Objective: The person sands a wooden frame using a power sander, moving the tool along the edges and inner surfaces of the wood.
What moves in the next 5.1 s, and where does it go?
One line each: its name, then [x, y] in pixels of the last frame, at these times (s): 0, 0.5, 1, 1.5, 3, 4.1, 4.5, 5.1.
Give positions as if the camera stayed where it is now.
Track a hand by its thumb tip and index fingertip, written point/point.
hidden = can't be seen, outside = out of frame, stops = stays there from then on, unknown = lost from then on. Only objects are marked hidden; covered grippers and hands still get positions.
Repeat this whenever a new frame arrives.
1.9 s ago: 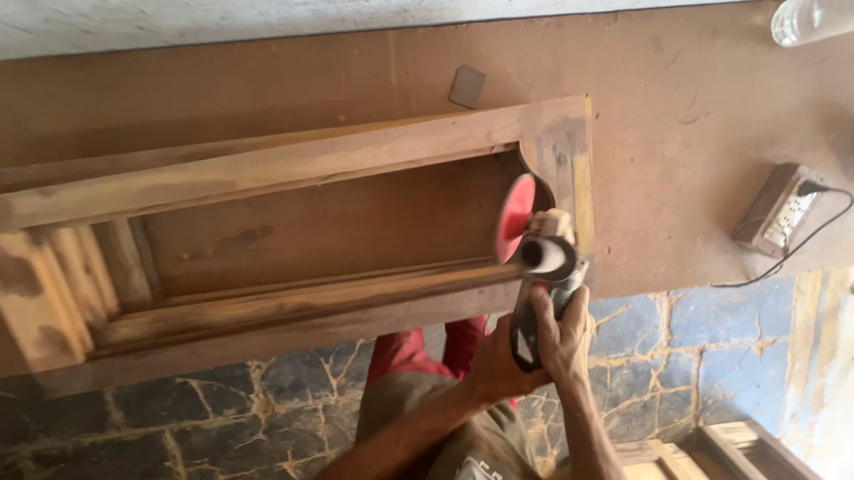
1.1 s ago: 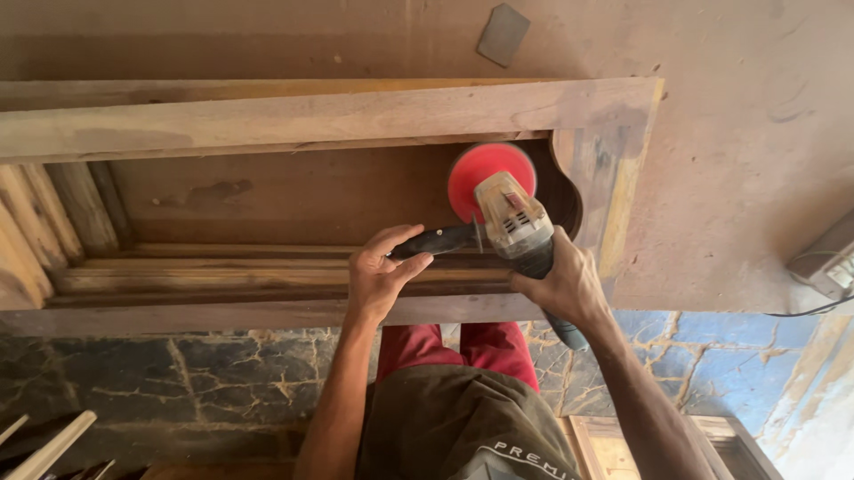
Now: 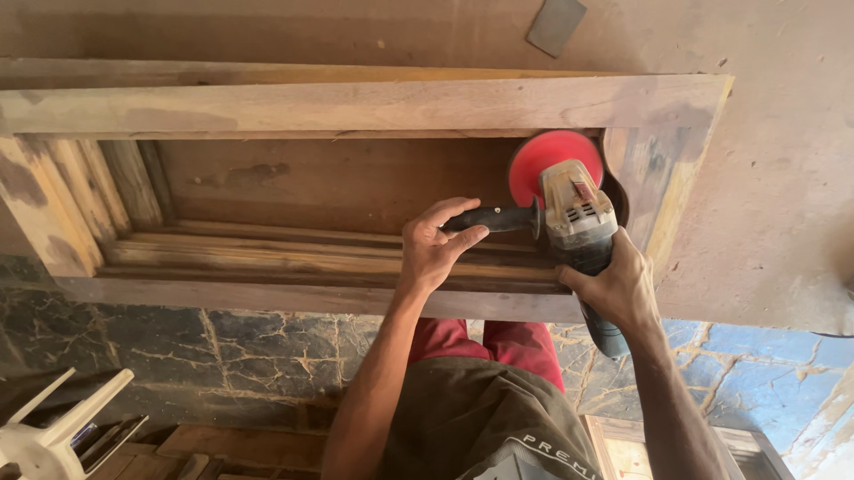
power sander with red disc: [576, 220] [585, 222] [588, 222] [582, 220] [267, 279] [147, 209] [155, 206] [218, 219]
left hand: [482, 229]/[475, 201] [488, 224]/[483, 195] [491, 223]/[484, 195] [485, 220]/[477, 192] [222, 311]/[215, 309] [108, 243]/[106, 221] [119, 238]/[117, 217] [117, 254]/[81, 246]
right hand: [562, 270]/[594, 240] [566, 272]/[598, 248] [569, 273]/[600, 245] [562, 268]/[598, 246] [297, 313]/[304, 259] [162, 254]/[180, 220] [166, 253]/[184, 216] [214, 269]/[237, 233]

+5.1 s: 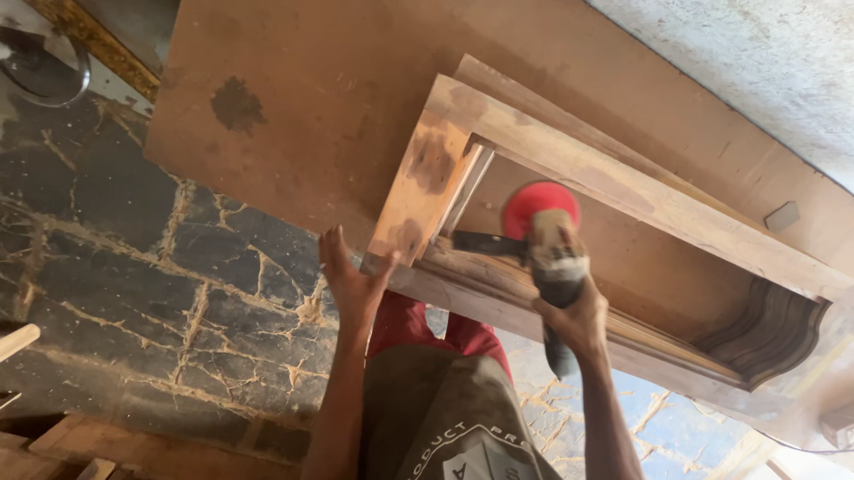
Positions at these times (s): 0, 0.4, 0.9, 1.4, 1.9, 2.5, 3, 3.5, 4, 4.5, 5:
power sander with red disc: [555, 257] [621, 308] [632, 324] [484, 282] [452, 287] [462, 282] [473, 230] [508, 131] [468, 202] [427, 254] [465, 301]
long wooden frame: [634, 191] [626, 187] [661, 200] [681, 182] stops
left hand: [396, 249]/[346, 225] [420, 223]/[372, 187] [434, 204]/[398, 170] [409, 307]/[395, 278] [418, 317]/[403, 300] [436, 316]/[422, 301] [440, 255]/[433, 235] [456, 131]/[465, 107] [424, 212]/[424, 191] [392, 279]/[386, 265] [436, 330]/[427, 316]
right hand: [537, 301]/[562, 274] [589, 343]/[618, 331] [596, 355]/[623, 345] [488, 326]/[504, 283] [465, 326]/[472, 272] [484, 322]/[490, 277] [486, 274]/[497, 226] [492, 184]/[507, 159] [465, 252]/[478, 211] [440, 301]/[451, 255] [481, 343]/[478, 276]

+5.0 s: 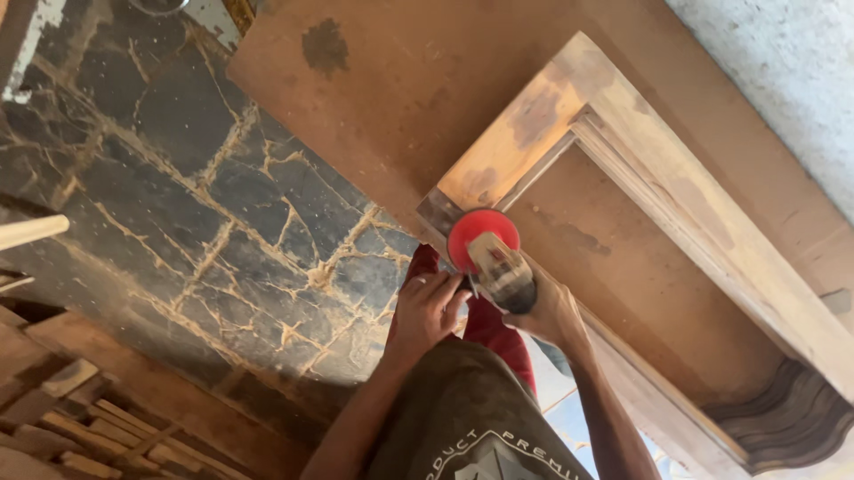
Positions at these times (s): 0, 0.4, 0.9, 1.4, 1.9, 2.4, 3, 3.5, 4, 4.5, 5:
power sander with red disc: [500, 272] [499, 265] [478, 260] [480, 247] [489, 242] [612, 99] [552, 174] [507, 222] [617, 124] [590, 140] [554, 181]
left hand: [465, 292]/[460, 275] [464, 286]/[462, 271] [439, 270]/[441, 255] [442, 258]/[446, 239] [449, 255]/[453, 235] [550, 81]/[587, 55] [494, 165]/[525, 142] [455, 219]/[471, 199] [566, 96]/[603, 63] [539, 129]/[558, 101] [506, 167]/[522, 144]
right hand: [503, 318]/[519, 252] [505, 290]/[523, 269] [482, 284]/[495, 257] [485, 272]/[494, 249] [491, 268]/[505, 242] [629, 109]/[585, 127] [552, 197]/[534, 202] [508, 244]/[514, 221] [630, 132]/[589, 145] [597, 154]/[569, 168] [559, 198]/[544, 200]

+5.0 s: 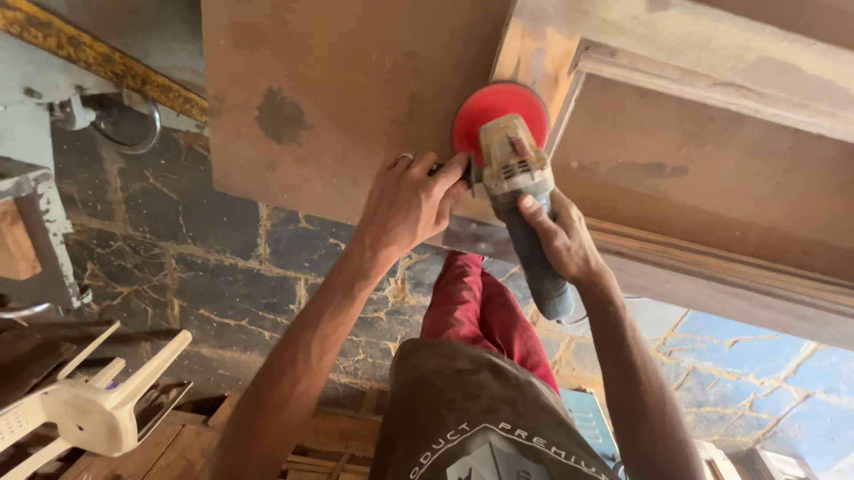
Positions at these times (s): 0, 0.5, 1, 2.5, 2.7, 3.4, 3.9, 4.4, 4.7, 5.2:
power sander with red disc: [515, 176] [502, 239] [518, 290] [600, 177] [649, 127] [648, 119] [662, 139] [677, 140] [618, 107] [616, 147]
left hand: [457, 184]/[464, 155] [448, 248]/[453, 222] [473, 312]/[471, 291] [582, 231]/[552, 223] [609, 192]/[583, 179] [608, 181]/[591, 176] [611, 201]/[603, 164] [631, 207]/[615, 165] [575, 176]/[563, 141] [566, 194]/[566, 152]
right hand: [525, 194]/[519, 190] [509, 257]/[507, 237] [527, 317]/[533, 275] [621, 195]/[652, 157] [703, 138]/[717, 99] [696, 129]/[698, 95] [702, 148]/[677, 124] [708, 147]/[697, 150] [651, 118]/[646, 123] [640, 153]/[620, 154]

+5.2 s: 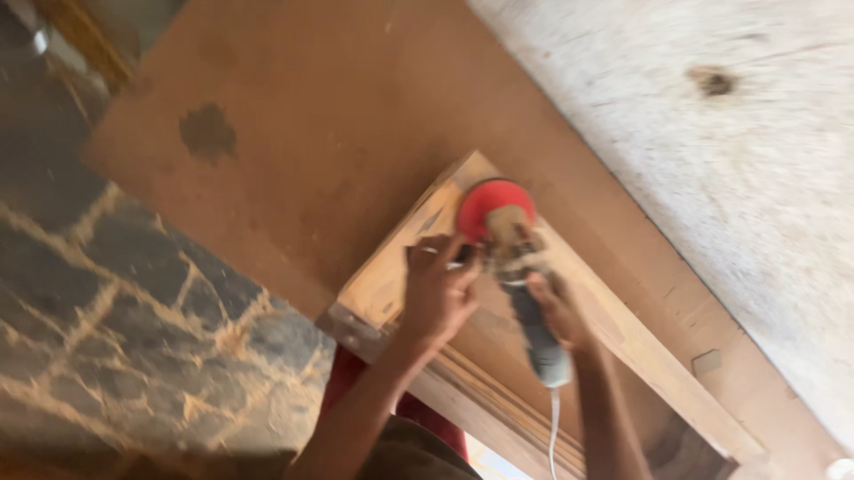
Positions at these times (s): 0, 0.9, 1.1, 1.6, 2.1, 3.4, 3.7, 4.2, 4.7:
power sander with red disc: [516, 261] [542, 274] [549, 279] [571, 310] [492, 229] [434, 215] [419, 229] [481, 202] [538, 259]
left hand: [468, 285]/[481, 251] [504, 258]/[518, 249] [513, 271]/[526, 264] [537, 294]/[564, 282] [446, 221]/[459, 206] [384, 210]/[397, 190] [375, 229]/[386, 207] [438, 190]/[458, 180] [505, 246]/[525, 236]
right hand: [531, 274]/[515, 266] [546, 283]/[528, 272] [551, 294]/[534, 286] [575, 322]/[540, 319] [499, 239]/[486, 241] [441, 225]/[436, 225] [427, 242]/[429, 233] [482, 220]/[467, 224] [543, 272]/[519, 271]

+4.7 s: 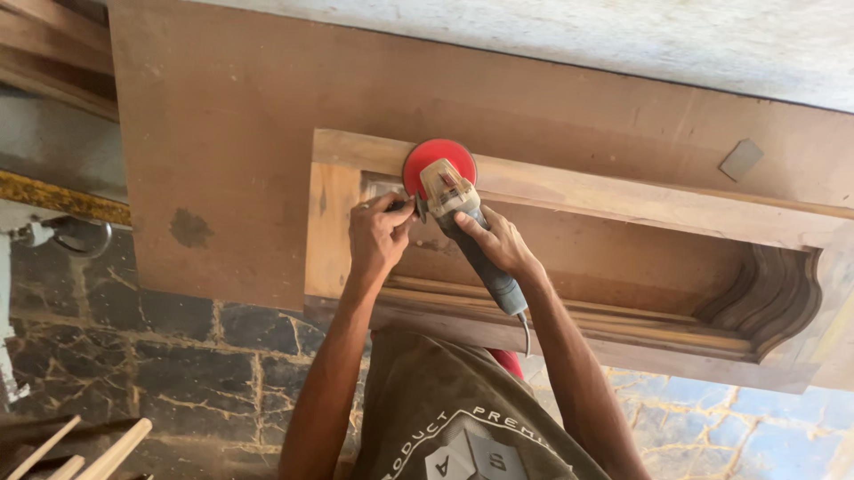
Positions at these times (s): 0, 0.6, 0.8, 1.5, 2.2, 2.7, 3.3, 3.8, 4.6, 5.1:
power sander with red disc: [455, 207] [540, 202] [564, 207] [594, 205] [732, 229] [823, 245] [820, 241] [791, 246] [768, 339] [811, 284]
left hand: [409, 216]/[417, 199] [498, 208]/[506, 196] [524, 211]/[532, 200] [565, 189]/[574, 180] [711, 232]/[712, 217] [812, 231]/[823, 221] [811, 224]/[830, 215] [774, 230]/[799, 220] [776, 308]/[786, 308] [815, 253]/[829, 253]
right hand: [461, 215]/[471, 221] [547, 210]/[543, 213] [570, 216]/[562, 219] [600, 214]/[576, 218] [748, 238]/[715, 240] [826, 257]/[782, 257] [819, 254]/[779, 249] [795, 260]/[755, 259] [757, 345]/[723, 338] [812, 293]/[772, 286]

